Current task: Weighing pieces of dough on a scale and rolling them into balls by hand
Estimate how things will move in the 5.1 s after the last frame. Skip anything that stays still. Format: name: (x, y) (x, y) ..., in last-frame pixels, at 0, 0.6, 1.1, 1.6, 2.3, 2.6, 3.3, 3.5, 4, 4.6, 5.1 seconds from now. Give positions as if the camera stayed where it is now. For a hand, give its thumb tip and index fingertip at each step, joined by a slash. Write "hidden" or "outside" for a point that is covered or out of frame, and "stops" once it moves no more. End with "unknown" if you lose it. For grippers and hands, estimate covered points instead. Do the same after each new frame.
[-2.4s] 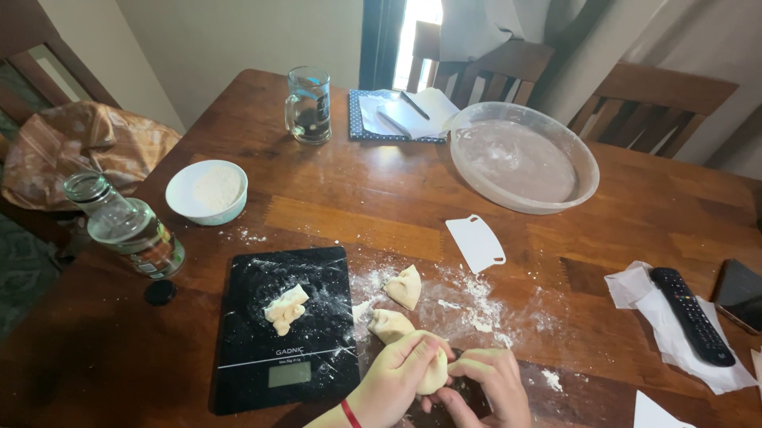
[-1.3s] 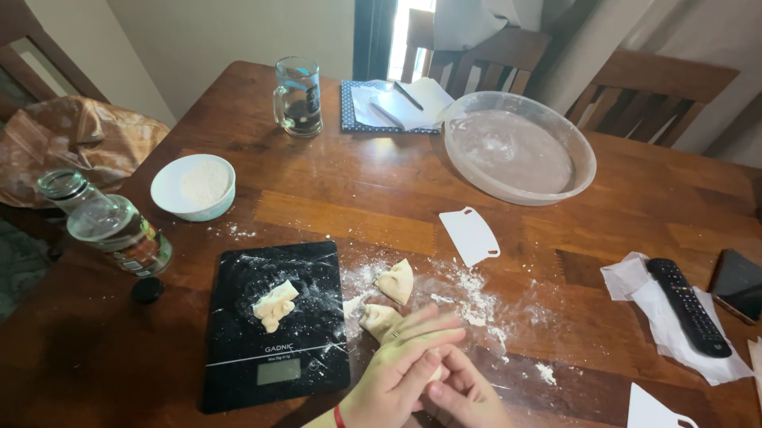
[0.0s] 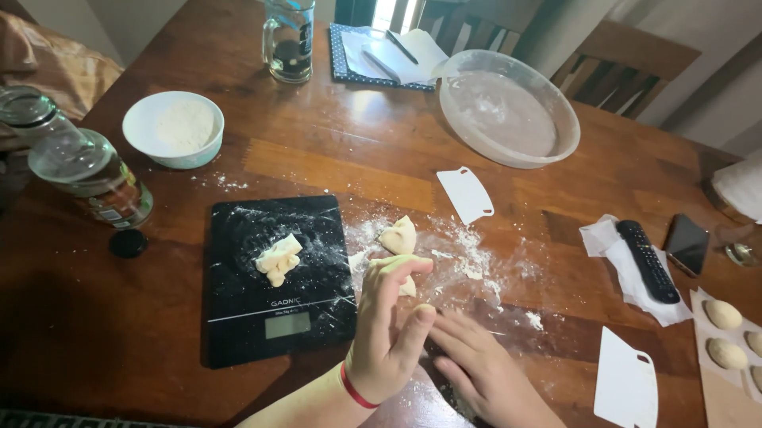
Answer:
translucent parchment paper square: hidden hidden hidden hidden hidden hidden hidden hidden (656, 289) (664, 321) (760, 417)
left hand: (424, 308)/(428, 268) (425, 304)/(428, 269) (432, 302)/(435, 271) (441, 301)/(440, 275) (442, 295)/(443, 273) (447, 296)/(450, 276) (445, 294)/(451, 276) (440, 290)/(444, 271) (428, 282)/(425, 267) (427, 280)/(422, 265) (364, 284)/(374, 270)
right hand: (443, 363)/(430, 321) (430, 349)/(418, 313) (441, 380)/(426, 342) (463, 406)/(450, 378) (483, 385)/(486, 338) (521, 421)/(523, 381) (523, 426)/(522, 375) (584, 385)/(588, 349) (677, 299)/(674, 293) (689, 325)/(693, 326) outside

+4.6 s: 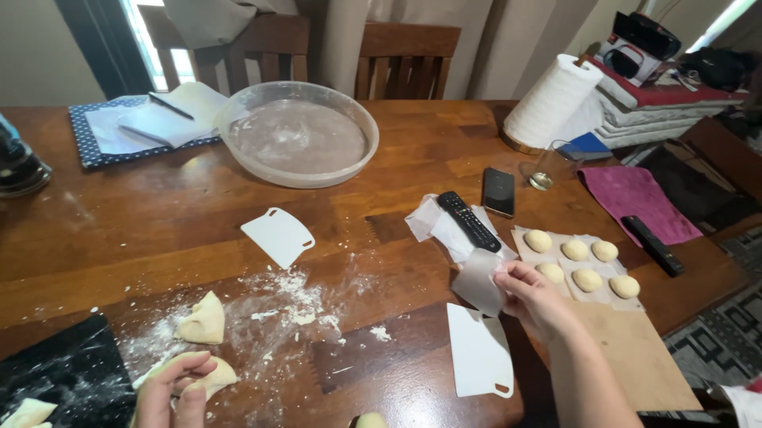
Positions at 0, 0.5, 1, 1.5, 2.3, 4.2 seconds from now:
pale dough ball: (370, 422) (370, 422) (370, 422) (370, 422) (521, 344) (583, 316)
translucent parchment paper square: (480, 282) (577, 324) (565, 314) (574, 322) stops
left hand: (195, 382)/(202, 359) (193, 387)/(205, 363) (199, 383)/(207, 361) (199, 388)/(210, 362) (163, 386)/(172, 361) (187, 320)/(185, 334)
right hand: (497, 277)/(501, 276) (591, 304)/(584, 294) (582, 302)/(583, 298) (495, 333)/(492, 321) (518, 358)/(523, 326) (647, 331)/(646, 337)

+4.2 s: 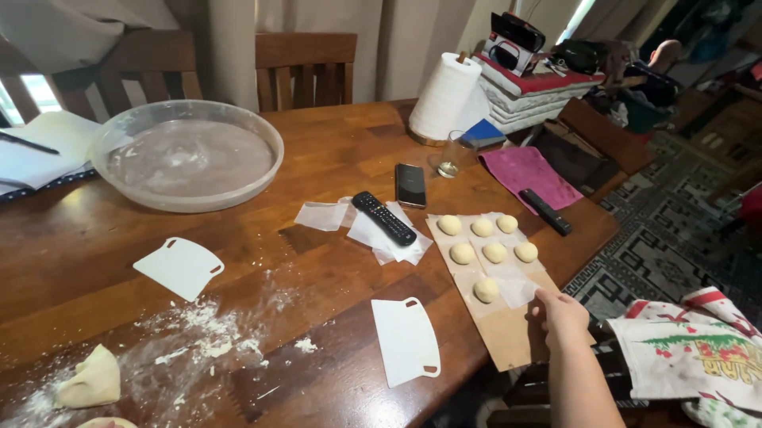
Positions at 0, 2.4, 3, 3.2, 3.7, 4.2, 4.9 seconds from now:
pale dough piece: (107, 423) (107, 423) outside outside (189, 401) (177, 396) (149, 418)
left hand: (54, 392)/(55, 409) outside/(133, 411) outside outside outside/(108, 415) outside/(111, 407) outside/(149, 396)
right hand: (539, 291)/(539, 296) (542, 284)/(551, 281) outside outside (171, 403)/(162, 402) outside/(145, 414) outside

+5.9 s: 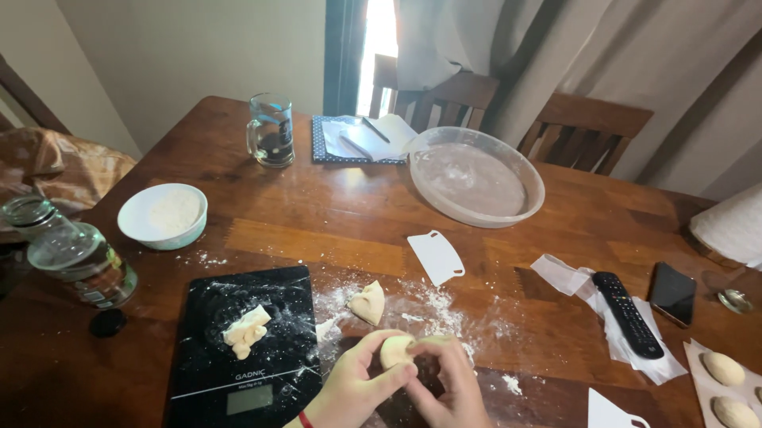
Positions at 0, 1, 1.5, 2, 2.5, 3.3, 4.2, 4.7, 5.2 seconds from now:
pale dough piece: (398, 352) (415, 353) (391, 363) (395, 368) (408, 348) (401, 354) (390, 377) (385, 374) (381, 372)
left hand: (410, 364)/(409, 339) (407, 359)/(397, 342) (398, 359)/(409, 343) (397, 355)/(406, 344) (400, 350)/(395, 338) (409, 366)/(415, 342) (392, 343)/(408, 353) (384, 336)/(405, 352) (385, 345)/(394, 351)
right hand: (402, 372)/(411, 353) (420, 366)/(423, 346) (389, 394)/(405, 352) (390, 395)/(400, 357) (415, 372)/(417, 345) (403, 377)/(408, 360) (389, 398)/(402, 367) (391, 395)/(400, 366) (389, 396)/(397, 354)

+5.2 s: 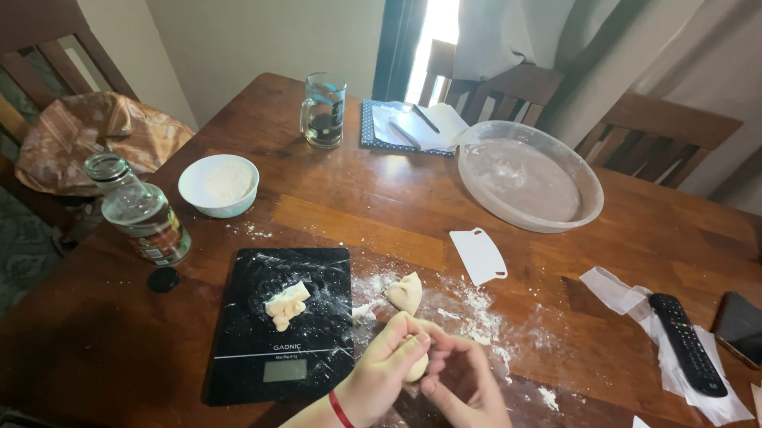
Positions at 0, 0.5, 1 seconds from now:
pale dough piece: (413, 360) (422, 369) (423, 378)
left hand: (426, 335)/(434, 343) (405, 362)/(430, 295) (435, 360)/(461, 359)
right hand: (424, 386)/(436, 345) (433, 382)/(415, 362) (438, 380)/(418, 362)

